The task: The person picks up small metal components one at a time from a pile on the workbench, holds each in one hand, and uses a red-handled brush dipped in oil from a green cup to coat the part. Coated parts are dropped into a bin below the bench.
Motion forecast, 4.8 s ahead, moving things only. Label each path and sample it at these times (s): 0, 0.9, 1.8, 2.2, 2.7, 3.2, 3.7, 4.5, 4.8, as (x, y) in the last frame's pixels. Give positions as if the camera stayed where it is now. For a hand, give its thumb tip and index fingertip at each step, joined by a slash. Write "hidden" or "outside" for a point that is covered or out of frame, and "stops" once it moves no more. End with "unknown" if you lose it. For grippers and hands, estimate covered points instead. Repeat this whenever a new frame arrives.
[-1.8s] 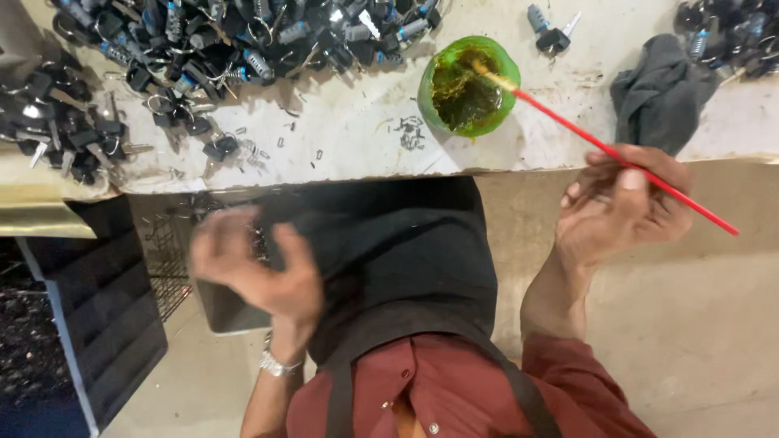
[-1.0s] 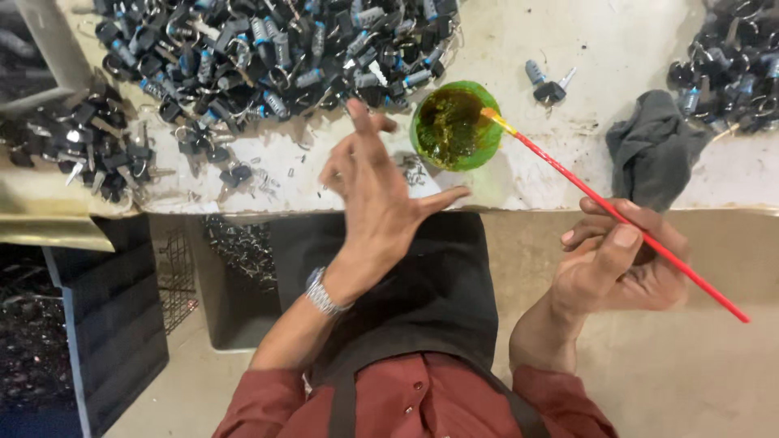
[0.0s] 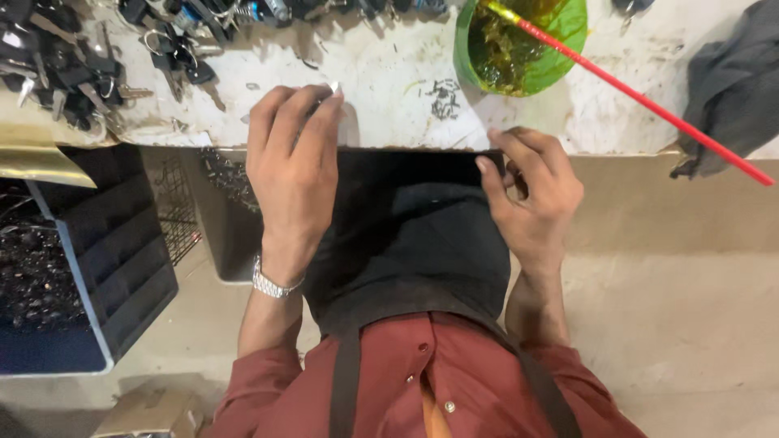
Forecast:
black-headed keys on ring: (248, 99) (292, 110) (166, 43) (76, 34) hidden hidden hidden hidden hidden
lock cylinder with keys: hidden hidden hidden hidden hidden hidden hidden (174, 66) (446, 175)
left hand: (330, 117)/(323, 83) (294, 123)/(279, 101) (189, 53)/(141, 26) (54, 32)/(24, 6) (144, 4)/outside (211, 35)/(171, 10) (49, 29)/(11, 7) (188, 96)/(153, 52) (443, 192)/(430, 163)
right hand: (483, 166)/(498, 147) (473, 128)/(475, 124) (465, 135)/(466, 136) (467, 138)/(470, 138) (462, 135)/(467, 138) (442, 140)/(450, 140) (452, 139)/(460, 140) (448, 148)/(451, 141) (461, 166)/(473, 163)

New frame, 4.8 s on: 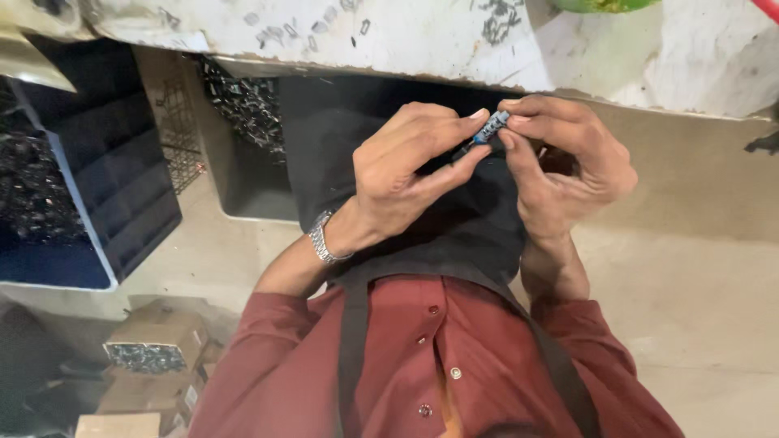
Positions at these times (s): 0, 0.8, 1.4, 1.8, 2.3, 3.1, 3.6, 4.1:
red-handled brush: (767, 8) (767, 8) (767, 8) outside (672, 126) (748, 9) stops
lock cylinder with keys: (487, 130) (496, 151) (522, 137) (453, 86) (485, 84) hidden hidden hidden
lock cylinder with keys: hidden hidden outside outside outside outside (484, 128) (487, 130)
left hand: (480, 150)/(472, 114) (485, 171)/(484, 136) (501, 150)/(520, 115) (458, 106)/(448, 63) (487, 102)/(479, 54) outside (479, 145)/(468, 118) (465, 151)/(459, 131)
right hand: (505, 122)/(522, 120) (512, 148)/(536, 147) (537, 116)/(546, 111) outside (755, 166)/(717, 145) (494, 115)/(525, 64) (503, 133)/(515, 128) (497, 134)/(512, 130)

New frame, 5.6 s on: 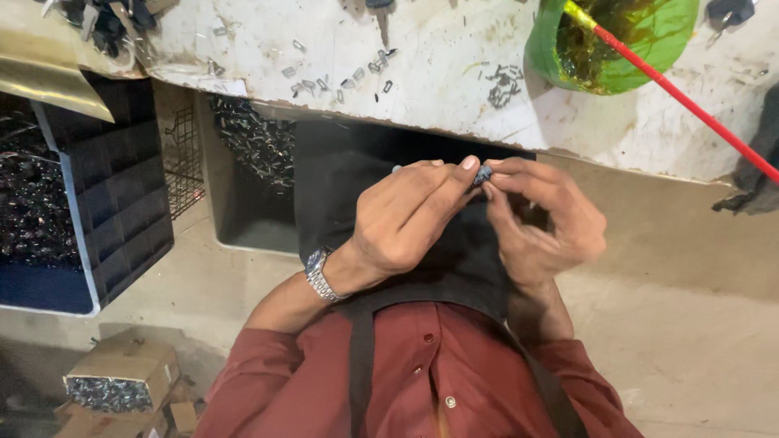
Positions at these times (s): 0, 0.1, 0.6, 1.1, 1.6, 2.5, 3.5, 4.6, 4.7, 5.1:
red-handled brush: (682, 97) (682, 97) (682, 97) (682, 97) (682, 97) (674, 166) (736, 107) stops
lock cylinder with keys: (481, 175) (483, 176) (487, 179) (473, 165) (491, 185) (475, 133) hidden hidden hidden hidden
lock cylinder with keys: hidden hidden hidden hidden hidden hidden (420, 112) (437, 174) (447, 174) (469, 161)
left hand: (473, 179)/(466, 155) (461, 185)/(468, 160) (486, 193)/(484, 154) (463, 177)/(479, 123) (479, 202)/(484, 168) (473, 151)/(468, 113) (406, 137)/(416, 103) (438, 188)/(425, 165) (452, 185)/(440, 160) (469, 176)/(462, 147)
right hand: (490, 180)/(508, 177) (489, 183)/(505, 181) (499, 179)/(514, 169) (513, 173)/(529, 169) (505, 179)/(519, 176) (746, 193)/(682, 186) (466, 174)/(474, 150) (520, 135)/(542, 96) (528, 129)/(551, 99) (539, 132)/(549, 128)

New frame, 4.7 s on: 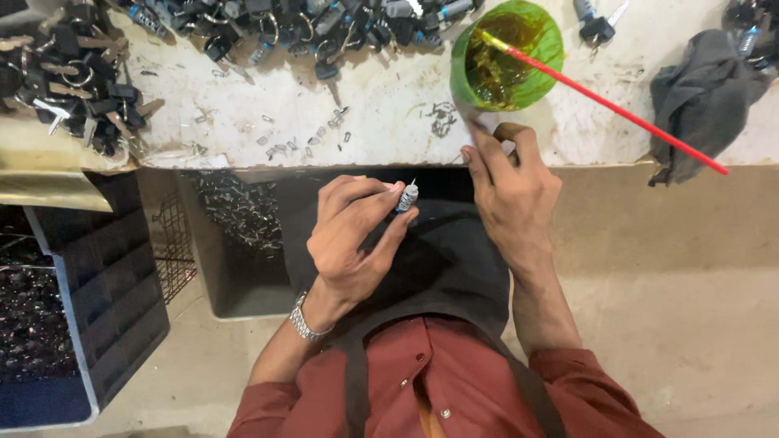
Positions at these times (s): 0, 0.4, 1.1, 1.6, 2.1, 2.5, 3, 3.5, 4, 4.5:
red-handled brush: (604, 102) (604, 102) (604, 102) (609, 115) (544, 176) (567, 182) (589, 104) stops
lock cylinder with keys: (407, 198) (422, 184) (459, 196) (434, 174) (424, 166) (427, 166) hidden hidden hidden hidden
lock cylinder with keys: hidden hidden hidden hidden hidden hidden hidden (277, 102) (454, 185) (457, 196)
left hand: (414, 207)/(397, 187) (426, 198)/(413, 174) (452, 214)/(446, 192) (433, 192)/(431, 158) (432, 178)/(416, 151) (433, 181)/(417, 159) (346, 108)/(319, 65) (285, 110)/(267, 119) (450, 201)/(442, 176) (446, 212)/(443, 189)
right hand: (469, 150)/(480, 123) (478, 151)/(484, 146) (473, 196)/(486, 193) (622, 120)/(589, 120) (607, 178)/(572, 184) (618, 194)/(591, 185) (526, 130)/(529, 133) (439, 179)/(449, 141) (471, 189)/(479, 179) (463, 193)/(480, 184)

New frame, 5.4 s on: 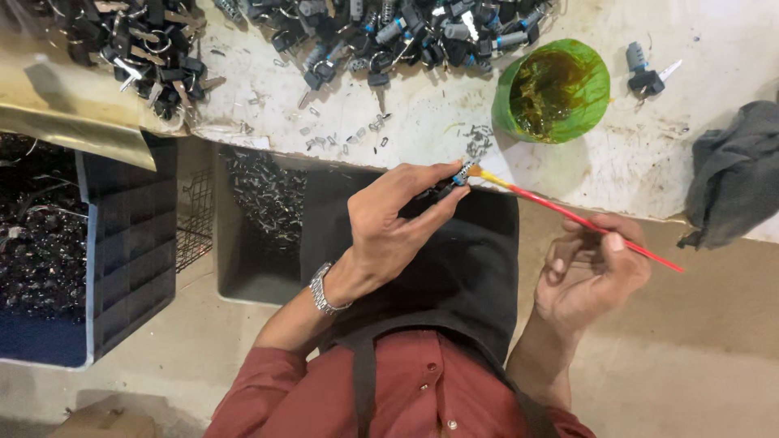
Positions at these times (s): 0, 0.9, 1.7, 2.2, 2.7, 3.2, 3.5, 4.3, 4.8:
red-handled brush: (576, 219) (643, 157) (643, 157) (643, 157) (643, 157) (639, 167) (649, 211) (622, 157) (629, 161)
lock cylinder with keys: hidden hidden (446, 175) (482, 219) (477, 216) (447, 180) (457, 173) hidden hidden
left hand: (459, 194)/(450, 162) (383, 51)/(378, 13) (439, 195)/(441, 167) (476, 231)/(470, 209) (467, 226)/(464, 203) (441, 196)/(438, 166) (454, 190)/(448, 160) (340, 185)/(326, 159) (346, 135)/(334, 122)
right hand: (634, 243)/(609, 228) (502, 203)/(503, 193) (507, 181)/(512, 176) (495, 216)/(508, 211) (501, 207)/(525, 204) (657, 167)/(634, 160) (689, 230)/(659, 216) (594, 176)/(615, 162) (461, 201)/(470, 167)

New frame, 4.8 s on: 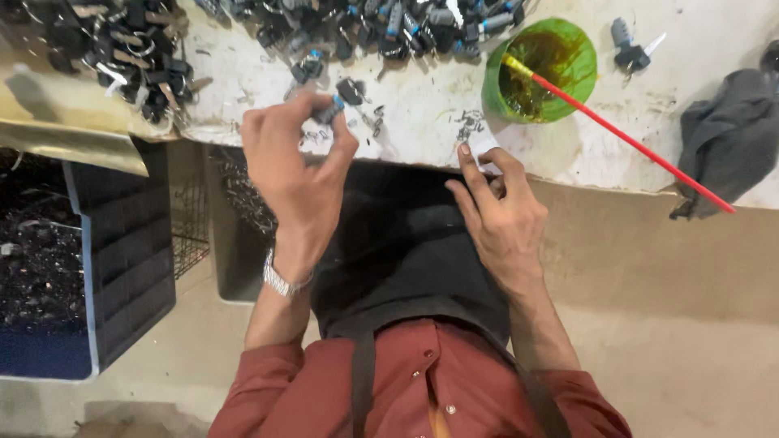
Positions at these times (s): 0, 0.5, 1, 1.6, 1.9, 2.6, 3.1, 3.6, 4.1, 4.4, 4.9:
red-handled brush: (618, 134) (618, 134) (618, 134) (650, 160) (578, 192) (631, 195) (609, 123) stops
lock cylinder with keys: (338, 102) (458, 188) (483, 206) (427, 157) (457, 165) (432, 168) hidden hidden hidden hidden hidden
lock cylinder with keys: (307, 67) (307, 67) (307, 67) (307, 67) (307, 67) (307, 67) (307, 58) (301, 90) (451, 193) (474, 200) (457, 197)
left hand: (336, 127)/(323, 113) (452, 206)/(448, 175) (466, 216)/(468, 199) (425, 172)/(421, 142) (454, 182)/(445, 150) (429, 187)/(417, 156) (319, 68)/(297, 42) (314, 96)/(281, 70) (442, 204)/(436, 181) (457, 220)/(460, 194) (449, 206)/(451, 183)
right hand: (455, 187)/(462, 152) (502, 200)/(507, 196) (483, 209)/(499, 206) (688, 178)/(651, 176) (630, 207)/(604, 201) (689, 232)/(664, 205) (550, 162)/(555, 172) (473, 171)/(482, 161) (477, 199)/(486, 197) (484, 202)/(498, 200) (613, 165)/(629, 156)

